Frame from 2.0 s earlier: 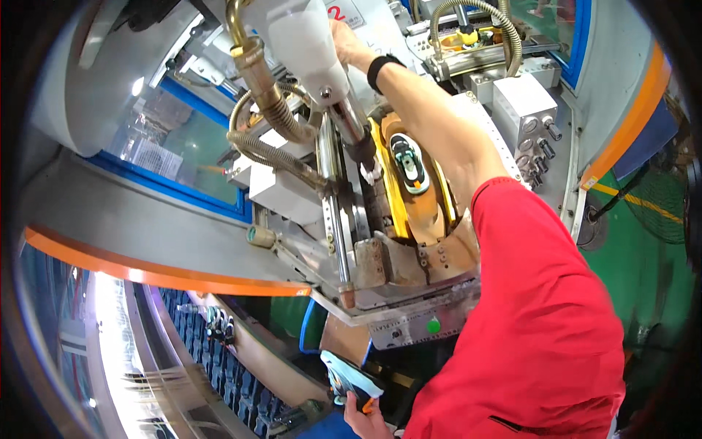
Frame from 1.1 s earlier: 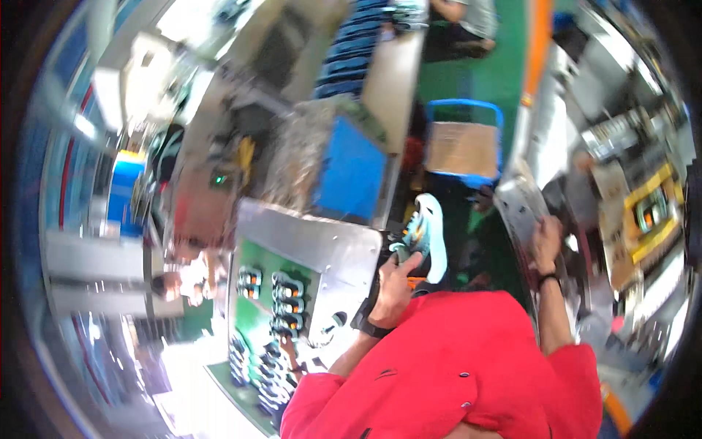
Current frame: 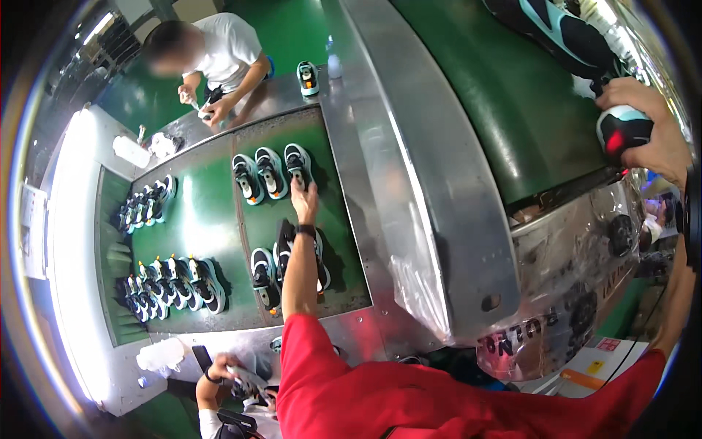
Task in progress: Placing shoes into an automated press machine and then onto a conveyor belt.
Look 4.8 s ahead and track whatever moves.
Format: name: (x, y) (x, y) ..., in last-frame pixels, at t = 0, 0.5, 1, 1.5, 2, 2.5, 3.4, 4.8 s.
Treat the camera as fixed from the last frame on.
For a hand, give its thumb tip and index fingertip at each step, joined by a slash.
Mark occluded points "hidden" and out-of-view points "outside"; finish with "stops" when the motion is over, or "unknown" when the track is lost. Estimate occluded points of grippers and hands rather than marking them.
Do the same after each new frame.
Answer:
black and turquoise sneaker: (624, 130) hidden outside outside outside outside outside hidden
black and turquoise sneaker: hidden hidden hidden outside outside outside outside (442, 415)
left hand: (312, 183)/(296, 175) (509, 374)/(514, 337) outside/(588, 426) outside outside outside (530, 435)/(533, 424) (423, 393)/(417, 384)

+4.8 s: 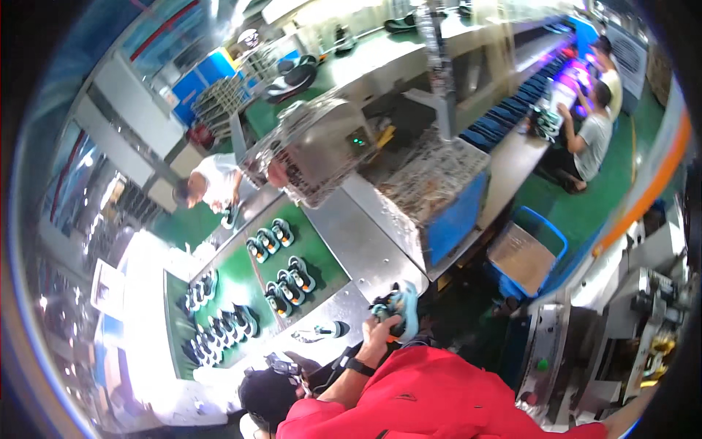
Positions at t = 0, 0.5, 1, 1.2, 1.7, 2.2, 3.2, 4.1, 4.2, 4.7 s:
black and turquoise sneaker: (397, 311) (314, 260) (296, 225) (282, 211) hidden hidden hidden hidden hidden hidden
black and turquoise sneaker: hidden hidden hidden (314, 70) (284, 80) (626, 315) hidden (639, 386) stops
black and turquoise sneaker: hidden hidden hidden hidden hidden hidden (640, 387) (587, 319) (585, 324) (570, 355)
left hand: (398, 316)/(393, 312) (333, 275)/(322, 274) (318, 245)/(303, 248) (301, 228)/(289, 231) (365, 220)/(392, 215) (581, 283)/(594, 276) (625, 382)/(622, 382) (542, 287)/(530, 297) (542, 293)/(531, 300) (527, 324)/(527, 319)

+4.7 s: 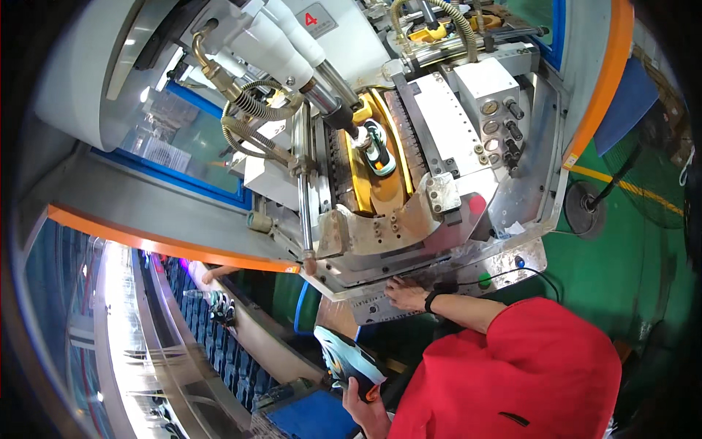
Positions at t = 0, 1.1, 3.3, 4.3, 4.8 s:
black and turquoise sneaker: (349, 363) outside hidden hidden hidden
black and turquoise sneaker: hidden hidden (294, 359) (387, 133) (373, 151)
black and turquoise sneaker: hidden hidden (361, 220) (340, 191) (293, 339)
left hand: (352, 381)/(352, 372) outside (333, 345)/(321, 332) (367, 207)/(370, 202) (308, 367)/(306, 360)
right hand: (393, 304)/(390, 294) (224, 420)/(215, 422) (331, 357)/(300, 308) (398, 122)/(409, 110) (371, 136)/(376, 119)

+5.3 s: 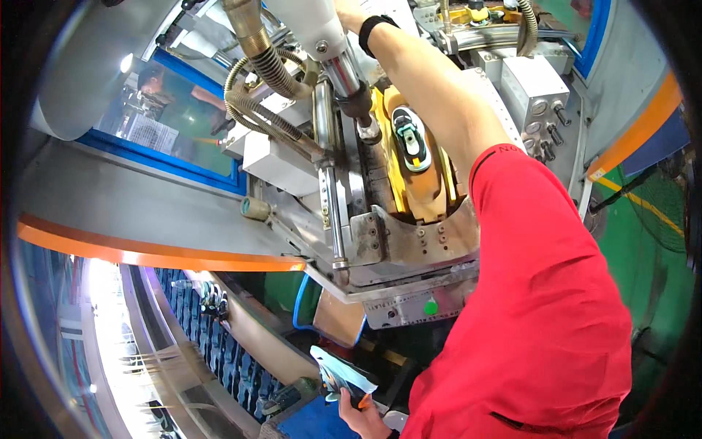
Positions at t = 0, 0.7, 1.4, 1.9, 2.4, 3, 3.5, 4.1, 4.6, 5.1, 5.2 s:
black and turquoise sneaker: (343, 376) (350, 370) (341, 360) (340, 353) (352, 378) (357, 383) (355, 360) (359, 366) (361, 370) hidden hidden
left hand: (345, 393)/(348, 387) (348, 386)/(348, 380) (356, 373)/(344, 365) (342, 362)/(343, 362) (358, 385)/(349, 381) (372, 394)/(357, 387) (350, 376)/(353, 371) (350, 358)/(353, 352) (367, 378)/(364, 377) (372, 369)/(366, 364) (374, 371)/(364, 362)
right hand: (305, 4)/outside outside outside outside outside (293, 5)/outside (304, 16)/outside (307, 3)/outside (297, 15)/(313, 5) outside outside

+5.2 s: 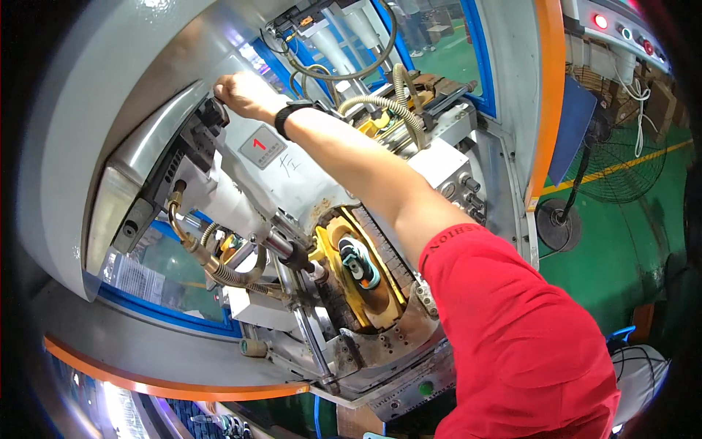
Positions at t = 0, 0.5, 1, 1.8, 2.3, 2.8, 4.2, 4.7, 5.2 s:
right hand: (219, 93)/(219, 92) (214, 95)/(220, 91) (212, 86)/(223, 95) (209, 77)/(216, 72) (376, 359)/(384, 359) (405, 386)/(402, 381) unknown

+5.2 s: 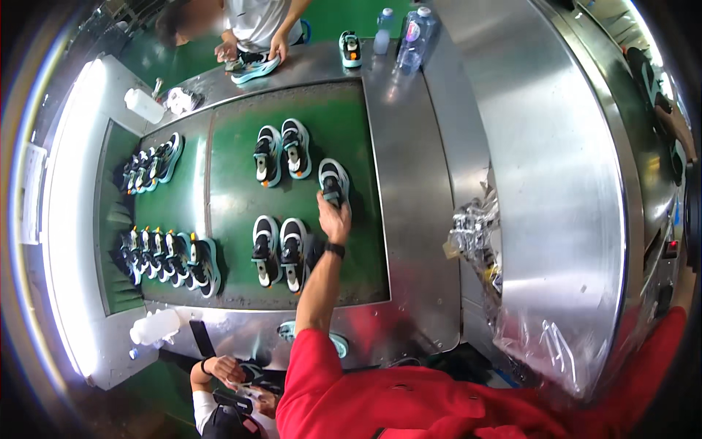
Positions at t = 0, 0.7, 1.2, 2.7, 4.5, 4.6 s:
black and turquoise sneaker: hidden hidden hidden outside (386, 423) (374, 407)
black and turquoise sneaker: (333, 184) hidden hidden hidden (271, 247) (271, 247)
black and turquoise sneaker: (653, 93) hidden hidden outside outside outside
left hand: (344, 204)/(321, 191) (462, 389)/(472, 376) outside outside (374, 388)/(371, 381) (361, 373)/(357, 366)

